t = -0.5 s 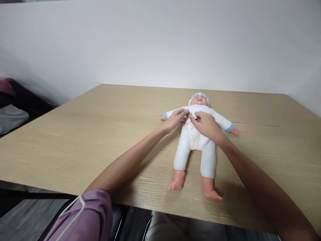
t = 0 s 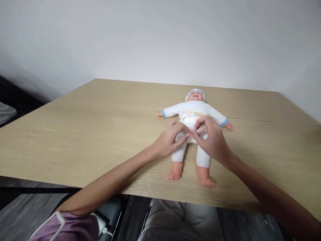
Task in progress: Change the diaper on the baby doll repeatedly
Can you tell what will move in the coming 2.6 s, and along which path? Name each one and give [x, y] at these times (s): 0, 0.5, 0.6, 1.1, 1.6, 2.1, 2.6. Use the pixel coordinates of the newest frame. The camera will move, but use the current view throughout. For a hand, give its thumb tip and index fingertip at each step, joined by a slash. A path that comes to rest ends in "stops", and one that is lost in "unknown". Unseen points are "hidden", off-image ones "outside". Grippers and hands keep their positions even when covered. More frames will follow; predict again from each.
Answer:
left hand: [189, 135]/[188, 135] [192, 140]/[183, 134] [192, 142]/[184, 137] [191, 141]/[186, 138] [190, 140]/[186, 136] [189, 134]/[186, 135] [176, 117]/[172, 108]
right hand: [194, 131]/[196, 130] [198, 142]/[201, 145] [197, 143]/[199, 145] [196, 143]/[200, 141] [199, 142]/[202, 144] [202, 141]/[203, 142] [212, 119]/[216, 110]

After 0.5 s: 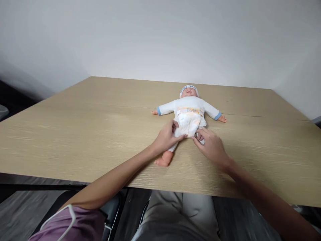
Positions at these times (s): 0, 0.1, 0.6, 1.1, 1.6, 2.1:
left hand: [187, 135]/[179, 129] [187, 136]/[180, 132] [186, 135]/[182, 133] [185, 134]/[181, 131] [184, 128]/[181, 130] [172, 113]/[168, 105]
right hand: [193, 136]/[196, 139] [192, 137]/[195, 139] [192, 137]/[195, 136] [194, 137]/[197, 139] [197, 135]/[198, 136] [207, 115]/[211, 106]

